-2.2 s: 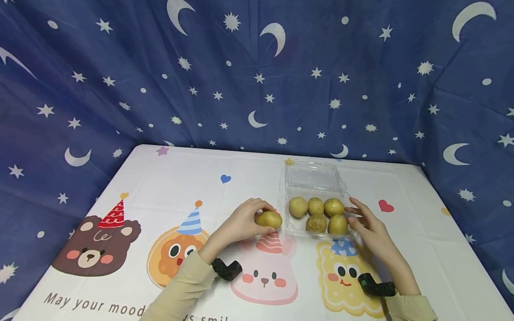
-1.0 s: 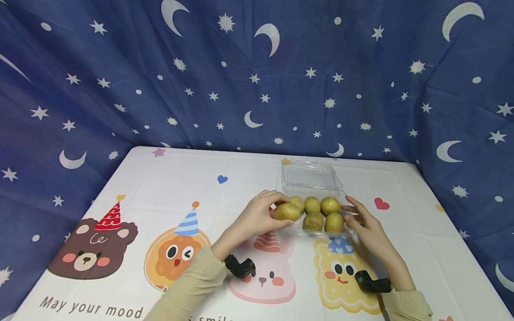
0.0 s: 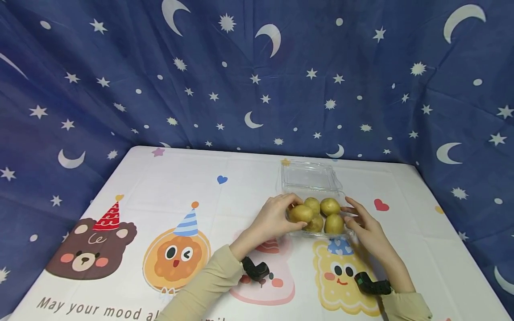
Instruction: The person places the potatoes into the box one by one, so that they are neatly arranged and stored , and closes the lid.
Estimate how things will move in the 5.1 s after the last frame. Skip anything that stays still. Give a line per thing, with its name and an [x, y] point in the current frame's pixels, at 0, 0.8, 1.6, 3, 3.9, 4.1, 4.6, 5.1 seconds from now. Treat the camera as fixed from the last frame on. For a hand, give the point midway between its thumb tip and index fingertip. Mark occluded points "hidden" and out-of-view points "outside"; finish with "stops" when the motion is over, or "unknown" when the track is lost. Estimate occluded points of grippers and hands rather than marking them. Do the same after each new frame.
left hand: [303, 215] [300, 217] [298, 214] [280, 200] [279, 183] [280, 179] [283, 176] [284, 172]
right hand: [344, 207] [344, 207] [344, 208] [350, 202] [345, 185] [341, 183] [339, 182] [342, 176]

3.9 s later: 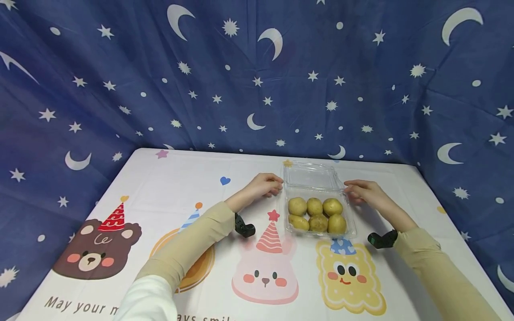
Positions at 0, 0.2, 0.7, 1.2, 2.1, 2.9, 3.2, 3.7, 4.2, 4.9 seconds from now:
left hand: [281, 183] [283, 180] [285, 177] [286, 173] [288, 170] [287, 185] [287, 190] [287, 196] [285, 208] [286, 216]
right hand: [347, 185] [342, 184] [341, 182] [344, 177] [356, 173] [365, 188] [362, 199] [360, 211] [358, 219] [353, 229]

